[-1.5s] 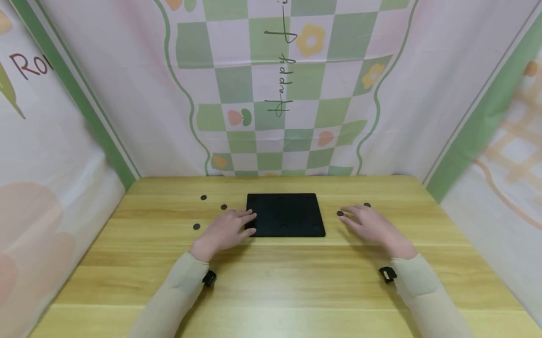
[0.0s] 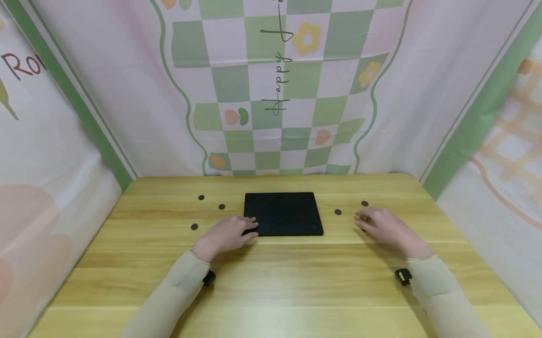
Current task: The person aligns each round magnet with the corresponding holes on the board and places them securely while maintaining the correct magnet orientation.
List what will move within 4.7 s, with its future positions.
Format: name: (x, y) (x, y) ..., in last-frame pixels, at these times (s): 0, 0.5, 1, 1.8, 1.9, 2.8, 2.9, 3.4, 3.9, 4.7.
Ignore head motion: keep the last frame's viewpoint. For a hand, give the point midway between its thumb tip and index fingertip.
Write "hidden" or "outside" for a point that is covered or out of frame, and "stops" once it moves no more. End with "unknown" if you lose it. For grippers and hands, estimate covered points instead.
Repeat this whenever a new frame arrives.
right hand: (366, 219) (369, 223) (371, 225) stops

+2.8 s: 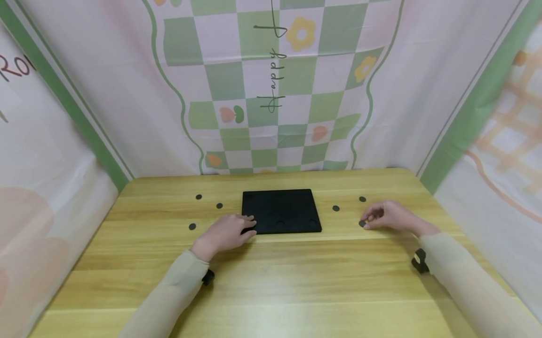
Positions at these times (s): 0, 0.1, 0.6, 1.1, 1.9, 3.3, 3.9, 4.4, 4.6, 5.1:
small round dark magnet: (362, 223) (363, 223) (362, 223) (361, 222) (359, 221) (348, 215) (342, 214) (339, 214) (337, 215) (333, 215)
right hand: (375, 225) (374, 225) (374, 225) (373, 224) (372, 223) (362, 217) (357, 215) (354, 216) (353, 215) (348, 216)

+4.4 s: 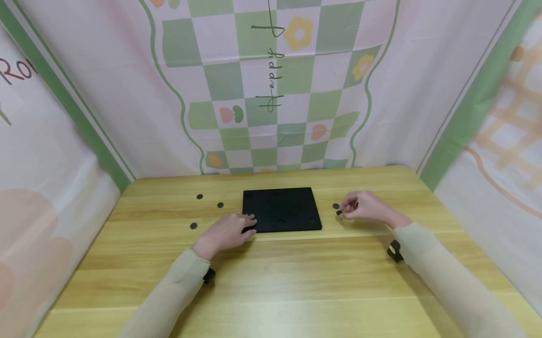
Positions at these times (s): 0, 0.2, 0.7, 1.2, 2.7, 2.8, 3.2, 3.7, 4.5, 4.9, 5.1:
small round dark magnet: (339, 212) (337, 213) (333, 213) (329, 214) (316, 216) (316, 216) (314, 218) stops
right hand: (354, 214) (353, 213) (348, 214) (343, 215) (329, 217) (328, 217) (327, 218) stops

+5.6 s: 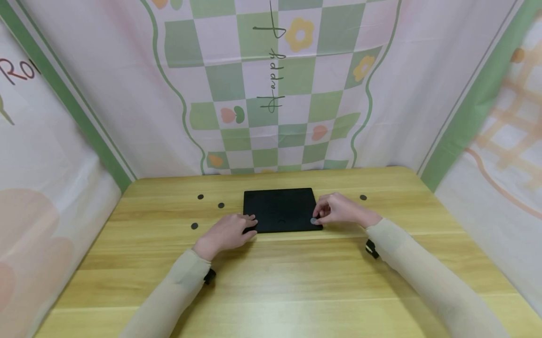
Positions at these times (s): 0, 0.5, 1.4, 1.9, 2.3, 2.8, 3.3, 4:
right hand: (327, 221) (327, 220) (334, 216) (340, 215) (346, 212) (349, 209) stops

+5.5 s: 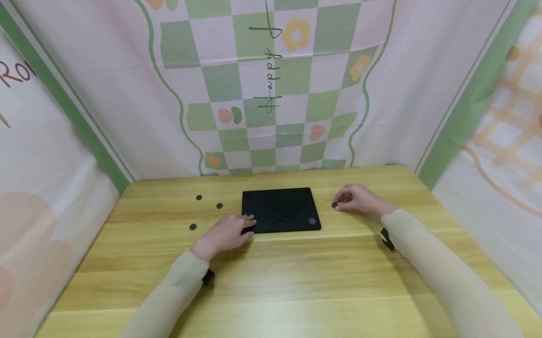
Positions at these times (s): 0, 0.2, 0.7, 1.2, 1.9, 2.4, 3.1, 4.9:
small round dark magnet: (335, 205) (334, 205) (334, 205) (335, 205) (335, 205) (334, 205) (332, 204) (317, 195)
right hand: (346, 206) (346, 206) (346, 207) (346, 207) (346, 207) (347, 207) (345, 206) (330, 195)

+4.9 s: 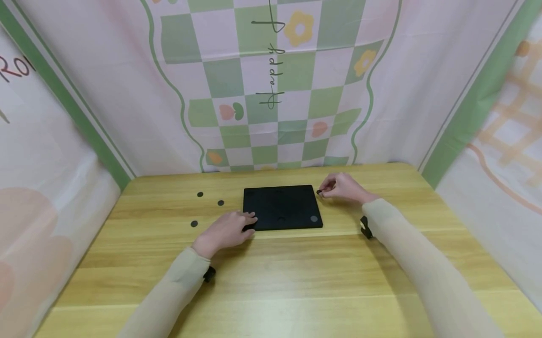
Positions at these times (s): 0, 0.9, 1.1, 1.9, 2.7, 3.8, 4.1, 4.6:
small round dark magnet: (319, 192) (314, 190) (312, 191) (309, 191) stops
right hand: (332, 193) (326, 190) (324, 190) (320, 190) stops

